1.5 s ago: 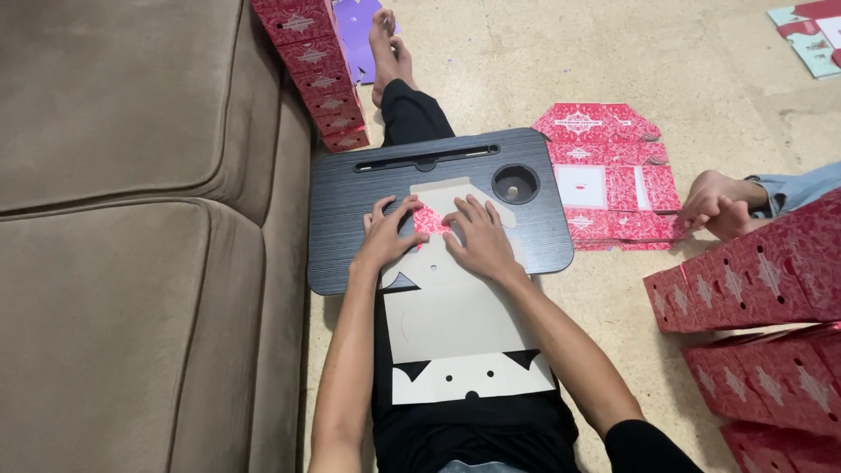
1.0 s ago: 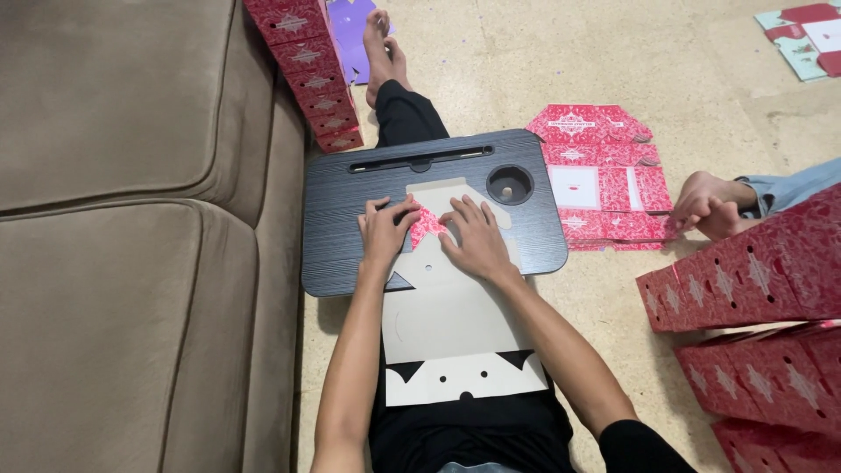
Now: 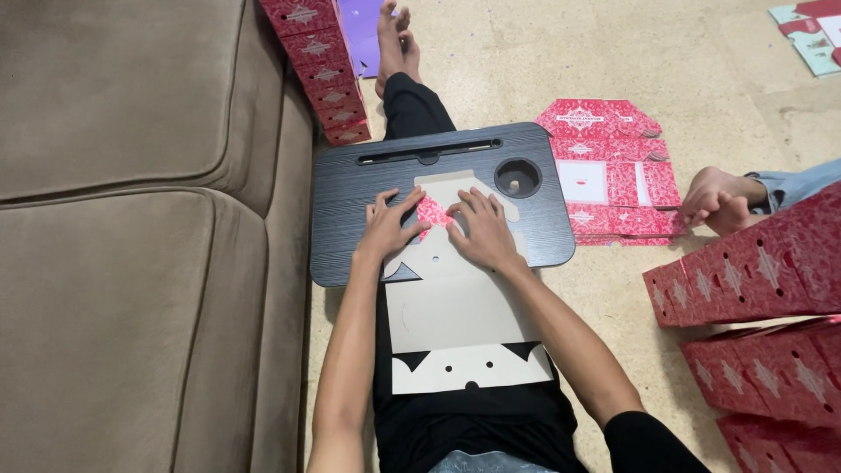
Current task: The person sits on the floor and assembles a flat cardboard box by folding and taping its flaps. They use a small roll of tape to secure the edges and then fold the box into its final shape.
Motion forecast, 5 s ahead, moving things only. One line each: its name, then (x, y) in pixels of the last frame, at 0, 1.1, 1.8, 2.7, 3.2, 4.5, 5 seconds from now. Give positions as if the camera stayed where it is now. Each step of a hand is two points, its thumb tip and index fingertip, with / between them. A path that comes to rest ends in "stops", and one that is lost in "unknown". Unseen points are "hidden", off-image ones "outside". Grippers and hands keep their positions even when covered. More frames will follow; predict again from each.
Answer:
left hand: (431, 227)/(424, 196) (432, 235)/(424, 196) (427, 221)/(423, 199) (420, 214)/(424, 198) (418, 211)/(425, 197) (422, 219)/(421, 196) (433, 237)/(425, 195)

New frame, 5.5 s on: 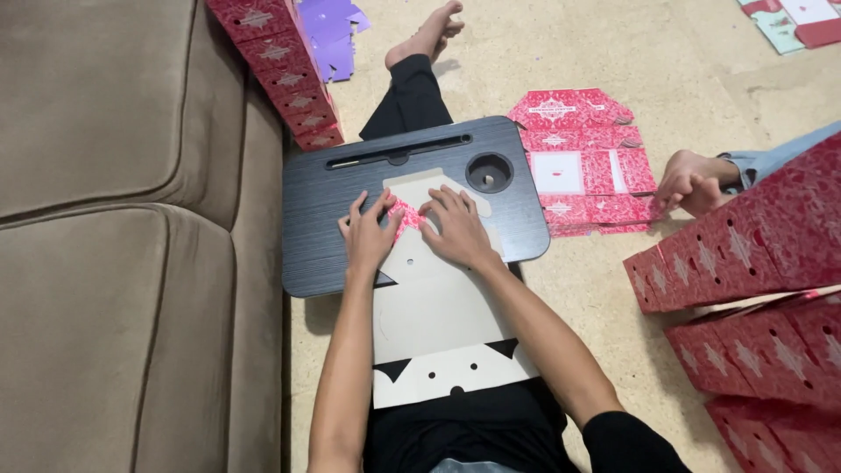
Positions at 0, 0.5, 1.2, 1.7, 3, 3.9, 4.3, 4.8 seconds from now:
left hand: (403, 211)/(395, 199) (406, 215)/(395, 199) (423, 236)/(397, 203) (390, 229)/(364, 190) (439, 258)/(435, 236) (438, 254)/(430, 234) (445, 259)/(432, 236) (446, 260)/(432, 233)
right hand: (418, 226)/(419, 217) (419, 224)/(420, 216) (424, 225)/(423, 210) (446, 211)/(466, 183) (423, 206)/(415, 183) (412, 208)/(416, 177) (388, 218)/(416, 176) (395, 212)/(418, 179)

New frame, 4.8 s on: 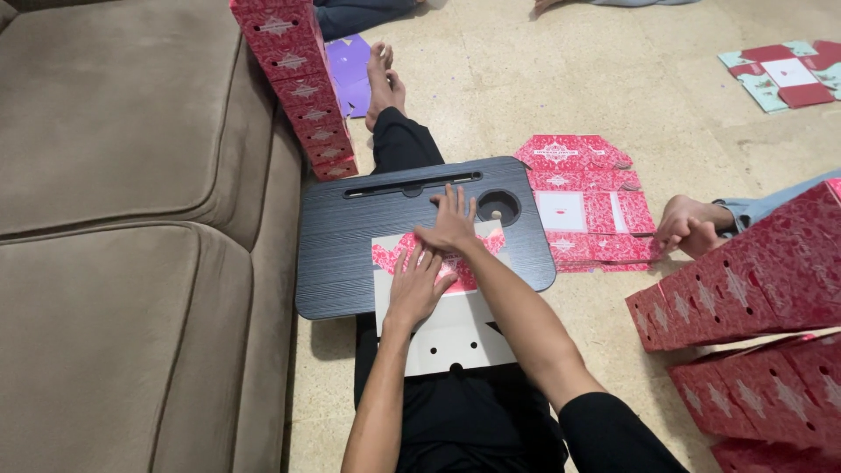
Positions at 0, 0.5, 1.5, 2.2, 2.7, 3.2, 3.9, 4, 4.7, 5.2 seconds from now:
flat cardboard box blank, white inside with red patterned outside: (445, 296) (446, 297) (447, 297) (444, 296) (446, 297) (447, 299) (448, 299) (447, 297) (441, 277) (439, 279)
left hand: (459, 275)/(445, 250) (457, 275)/(443, 252) (458, 272)/(443, 252) (459, 276)/(442, 250) (462, 275)/(442, 254) (462, 276)/(444, 247) (463, 296)/(449, 247) (460, 295)/(447, 250) (465, 276)/(465, 256) (466, 283)/(463, 267)
right hand: (410, 230)/(432, 200) (403, 233)/(432, 200) (418, 231)/(435, 196) (401, 228)/(434, 190) (405, 232)/(434, 187) (432, 231)/(469, 179) (475, 284)/(513, 235) (476, 284)/(515, 237) (480, 286)/(495, 249) (458, 267)/(456, 239)

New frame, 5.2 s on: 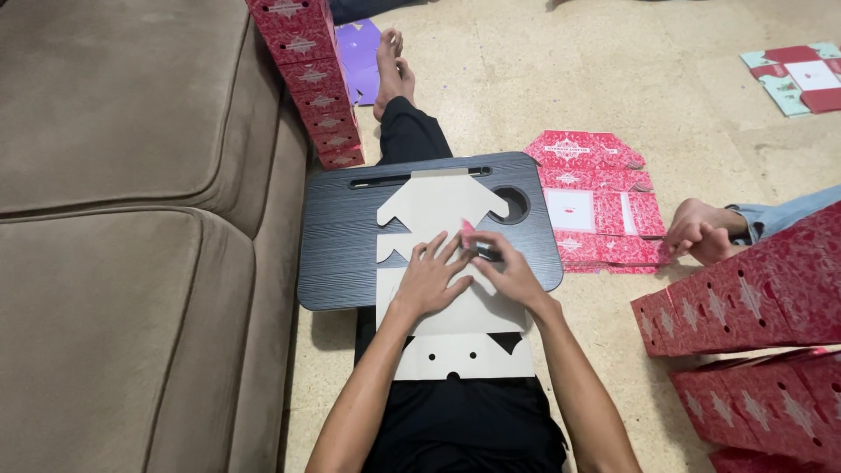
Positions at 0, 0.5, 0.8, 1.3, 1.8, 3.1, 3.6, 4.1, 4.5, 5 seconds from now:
left hand: (474, 278)/(471, 262) (443, 254)/(448, 251) (452, 259)/(456, 244) (463, 251)/(460, 234) stops
right hand: (467, 262)/(466, 233) (457, 264)/(449, 251) (472, 230)/(470, 215) (469, 221)/(497, 174) (476, 249)/(493, 194) (474, 220)/(498, 183) (474, 233)/(496, 190) (479, 218)/(506, 185) (476, 219)/(484, 198) (470, 224)/(485, 193)

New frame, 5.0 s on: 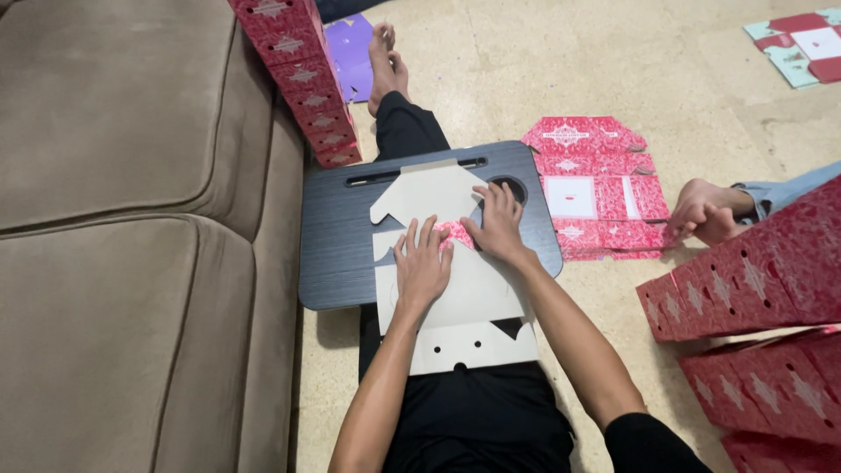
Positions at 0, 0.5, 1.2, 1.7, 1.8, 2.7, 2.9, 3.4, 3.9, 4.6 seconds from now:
left hand: (450, 244)/(447, 234) (447, 245)/(446, 236) (448, 242)/(448, 231) (447, 246)/(449, 234) (444, 245)/(449, 233) (446, 241)/(416, 206) (430, 240)/(415, 210) (429, 245)/(426, 230) (411, 279)/(377, 251) (428, 269)/(396, 237)
right hand: (461, 220)/(474, 189) (464, 239)/(470, 190) (470, 225)/(483, 184) (462, 218)/(481, 184) (462, 221)/(479, 186) (439, 302)/(438, 287) (441, 275)/(439, 247) (444, 261)/(463, 233) stops

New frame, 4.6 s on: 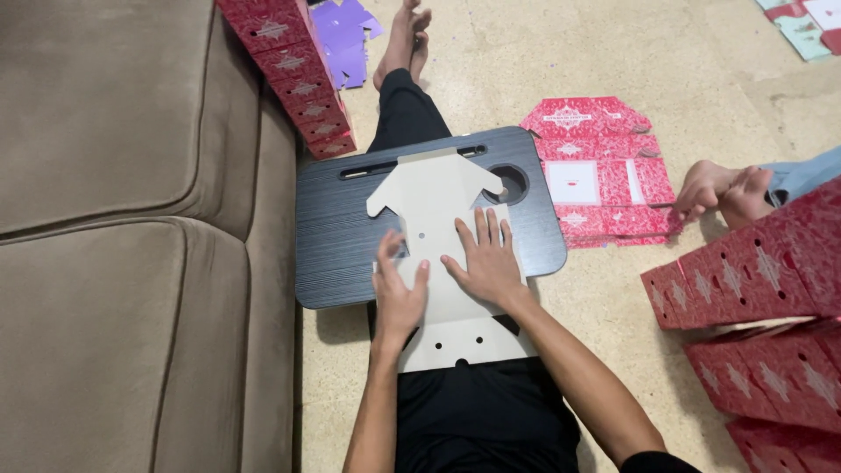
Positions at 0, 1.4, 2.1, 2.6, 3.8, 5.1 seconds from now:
flat cardboard box blank, white inside with red patterned outside: (447, 259) (442, 259) (441, 259) (441, 260) (444, 261) (427, 256)
left hand: (425, 265)/(392, 232) (422, 237)/(428, 230) (425, 249)/(422, 232) (416, 228)/(420, 223) (431, 259)/(422, 217) (472, 289)/(466, 266)
right hand: (439, 256)/(458, 223) (436, 258)/(434, 234) (436, 258)/(436, 234) (436, 261)/(435, 237) (440, 255)/(438, 232) (493, 286)/(501, 251)

